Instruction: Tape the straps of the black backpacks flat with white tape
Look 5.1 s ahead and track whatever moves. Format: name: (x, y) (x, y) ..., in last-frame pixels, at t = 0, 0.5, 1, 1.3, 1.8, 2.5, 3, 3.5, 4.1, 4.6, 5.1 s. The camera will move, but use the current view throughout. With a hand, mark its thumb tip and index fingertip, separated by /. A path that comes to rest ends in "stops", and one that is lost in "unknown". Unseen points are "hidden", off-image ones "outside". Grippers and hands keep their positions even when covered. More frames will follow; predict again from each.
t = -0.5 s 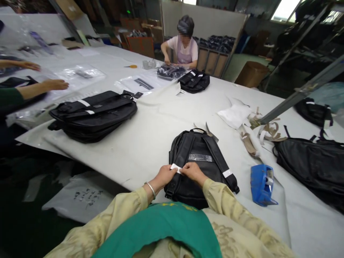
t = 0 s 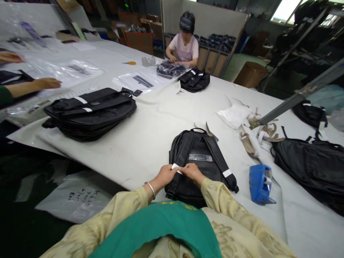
black backpack: (199, 166) (198, 167) (198, 167) (199, 167) (200, 167) (199, 169) (198, 161) (198, 161) (199, 164) (200, 159) (200, 157)
white tape strip: (177, 168) (178, 167) (177, 167) (176, 166) (178, 166) (178, 147) stops
left hand: (178, 167)/(177, 173) (178, 167)/(177, 170) (178, 167)/(177, 170) (178, 167)/(177, 170) (178, 179)/(177, 186) (170, 185)/(167, 189) (166, 167)/(164, 164) (187, 191)/(190, 182) (183, 191)/(187, 183) (182, 176)/(186, 177) (186, 181)/(191, 171)
right hand: (179, 170)/(184, 172) (182, 170)/(185, 173) (185, 168)/(187, 173) (180, 165)/(185, 171) (176, 164)/(174, 168) (217, 182)/(221, 179) (201, 189)/(199, 182) (198, 182)/(195, 180) unknown

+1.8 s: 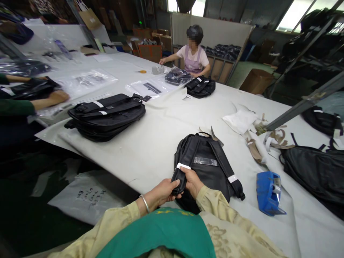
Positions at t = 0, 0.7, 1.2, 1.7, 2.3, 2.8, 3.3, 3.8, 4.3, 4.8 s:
black backpack: (204, 170) (204, 172) (203, 164) (203, 164) (204, 168) (204, 162) (204, 160) stops
white tape strip: (183, 167) (185, 148) stops
left hand: (182, 180)/(182, 187) (174, 187)/(172, 191) (171, 169)/(170, 165) (191, 194)/(194, 185) (187, 194)/(192, 186) (187, 178)/(190, 180) (191, 184)/(196, 173) (193, 176)/(194, 174) unknown
right hand: (181, 166)/(179, 169) (222, 186)/(226, 184) (205, 193)/(203, 186) (202, 185)/(199, 183) unknown

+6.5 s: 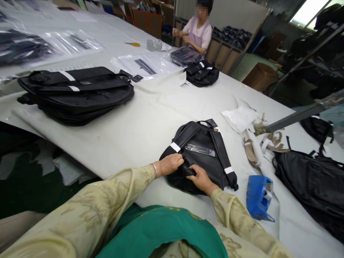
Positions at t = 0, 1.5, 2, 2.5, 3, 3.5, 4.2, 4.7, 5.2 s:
black backpack: (199, 157) (198, 155) (201, 156) (201, 152) (201, 152) (198, 155) (201, 152) stops
left hand: (178, 164)/(180, 165) (179, 190)/(181, 180) (185, 170)/(183, 174) (185, 169)/(185, 173) (176, 170)/(177, 170) (176, 177)/(179, 166) (181, 165)/(186, 165) (178, 166)/(186, 163) (186, 169)/(191, 165)
right hand: (187, 176)/(189, 172) (185, 187)/(183, 175) (187, 191)/(189, 178) (197, 180)/(195, 177) (195, 176)/(194, 174) (196, 176)/(188, 172) (213, 179)/(206, 171) (203, 177)/(204, 172) (202, 174)/(200, 171)

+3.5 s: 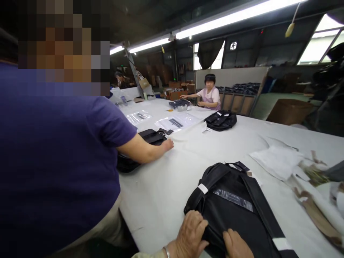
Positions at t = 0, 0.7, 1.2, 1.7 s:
black backpack: (231, 209) (234, 205) (233, 206) (232, 202)
left hand: (207, 242)/(210, 225) (212, 222)/(218, 224) (208, 224)/(218, 221) (219, 230)/(225, 225)
right hand: (236, 248)/(223, 237) outside/(249, 240) (245, 251)/(245, 240) (243, 244)/(239, 239)

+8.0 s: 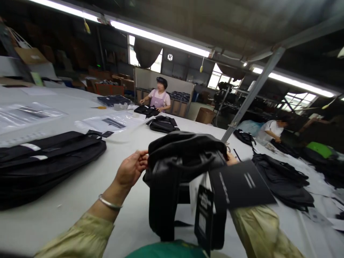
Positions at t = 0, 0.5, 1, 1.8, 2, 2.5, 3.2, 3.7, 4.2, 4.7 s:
black backpack: (185, 179) (175, 189) (174, 190) (183, 199) (191, 200) (189, 195) (177, 192) (183, 196) (181, 199) (184, 196)
left hand: (141, 152)/(148, 153) (153, 195)/(149, 191) (160, 201)/(152, 197) (173, 206)/(167, 215) (195, 176)/(200, 186) (203, 162)/(204, 164) (197, 165)/(200, 169) (197, 162)/(200, 166) (200, 157)/(201, 159) (200, 159)/(199, 161)
right hand: (219, 153)/(215, 158) (198, 202)/(202, 195) (188, 215)/(192, 201) (225, 173)/(223, 178) (224, 200)/(219, 203) (213, 195)/(206, 195) (200, 181)/(197, 185) (201, 180)/(198, 181) (201, 203)/(201, 204) (205, 196)/(202, 186)

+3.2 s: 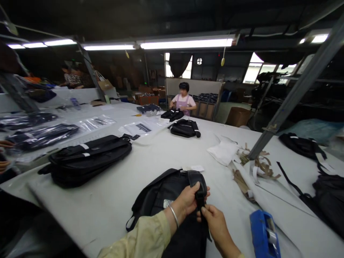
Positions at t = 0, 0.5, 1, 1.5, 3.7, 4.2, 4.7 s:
black backpack: (169, 211) (173, 221) (173, 223) (175, 221) hidden hidden (174, 203)
tape strip with brown backing: hidden hidden hidden hidden (236, 171) (230, 185) (219, 191)
left hand: (200, 181)/(205, 188) (201, 177)/(206, 183) (204, 171)/(206, 174) (203, 174)/(204, 177) unknown
right hand: (201, 204)/(200, 208) (201, 204)/(200, 204) (203, 234)/(204, 236) (208, 227)/(208, 210) (239, 181)/(238, 181) (235, 187)/(232, 186) (222, 192)/(221, 195)

